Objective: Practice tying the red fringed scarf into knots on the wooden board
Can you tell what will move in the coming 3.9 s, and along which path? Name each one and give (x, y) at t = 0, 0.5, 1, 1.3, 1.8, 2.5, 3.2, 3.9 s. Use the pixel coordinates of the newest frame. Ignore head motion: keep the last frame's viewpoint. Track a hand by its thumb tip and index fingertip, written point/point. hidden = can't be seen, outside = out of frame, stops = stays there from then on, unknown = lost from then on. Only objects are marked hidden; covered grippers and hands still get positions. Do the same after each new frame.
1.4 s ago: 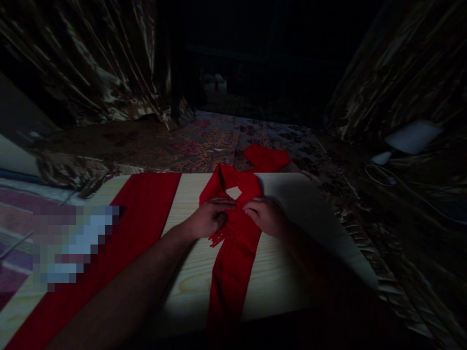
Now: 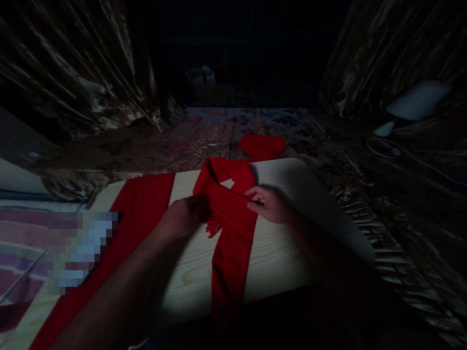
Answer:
left hand: (202, 206)/(203, 213) (224, 222)/(221, 216) (229, 226)/(232, 224) (225, 227)/(232, 227) (231, 233)/(237, 236) (233, 236)/(239, 235) (218, 214)/(219, 222) (233, 229)/(238, 207)
right hand: (247, 206)/(245, 198) (247, 206)/(244, 201) (241, 205)/(238, 191) (239, 209)/(229, 203) (241, 212)/(226, 193) (231, 211)/(226, 199) (236, 240)/(240, 241) (213, 339)/(220, 308)

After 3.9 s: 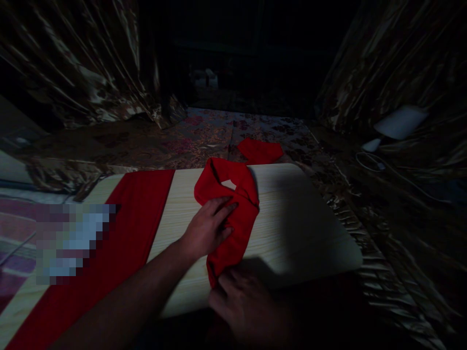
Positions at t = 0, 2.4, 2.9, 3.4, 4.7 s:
red fringed scarf: (238, 216) (222, 224) (212, 222) (216, 222) (219, 219)
left hand: (230, 227)/(237, 206) (142, 286)/(165, 252) unknown
right hand: (206, 334)/(214, 304) (242, 214)/(235, 213) (245, 212)/(235, 208) (247, 211)/(240, 206) (245, 231)/(245, 228)

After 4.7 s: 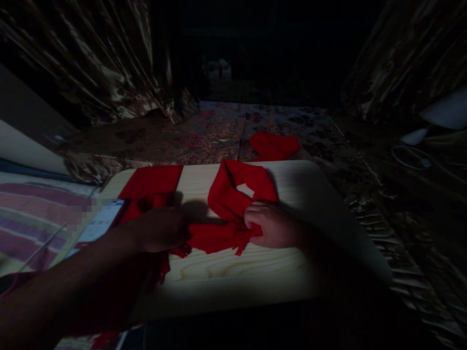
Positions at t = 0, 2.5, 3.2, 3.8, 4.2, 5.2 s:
red fringed scarf: (225, 219) (240, 175) (247, 204) (236, 235) (228, 234) (232, 236)
right hand: (252, 234)/(251, 231) (256, 257)/(241, 238) (257, 189)/(253, 184) (282, 200)/(286, 197) (300, 211)/(298, 206) (274, 216)/(283, 196)

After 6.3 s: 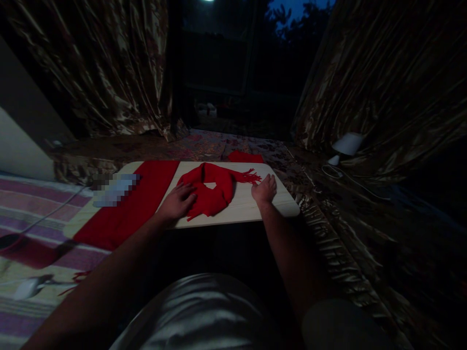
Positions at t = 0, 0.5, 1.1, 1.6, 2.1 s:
left hand: (195, 195)/(196, 188) (181, 192)/(183, 182) (178, 194)/(180, 188) (179, 193)/(182, 189) (191, 191)/(188, 185)
right hand: (256, 185)/(268, 175) (241, 188)/(241, 182) (245, 186)/(248, 180) (244, 187)/(246, 180) (241, 184)/(242, 173)

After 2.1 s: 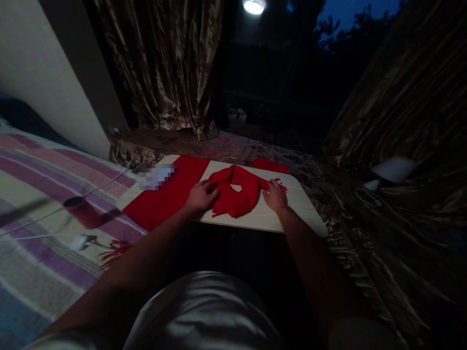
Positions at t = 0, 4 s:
red fringed scarf: (238, 196) (234, 184)
right hand: (265, 191)/(267, 181) (234, 190)/(238, 183)

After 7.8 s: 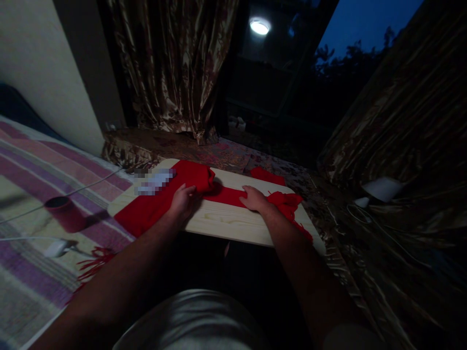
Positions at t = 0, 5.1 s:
right hand: (242, 198)/(242, 188) (293, 200)/(296, 196)

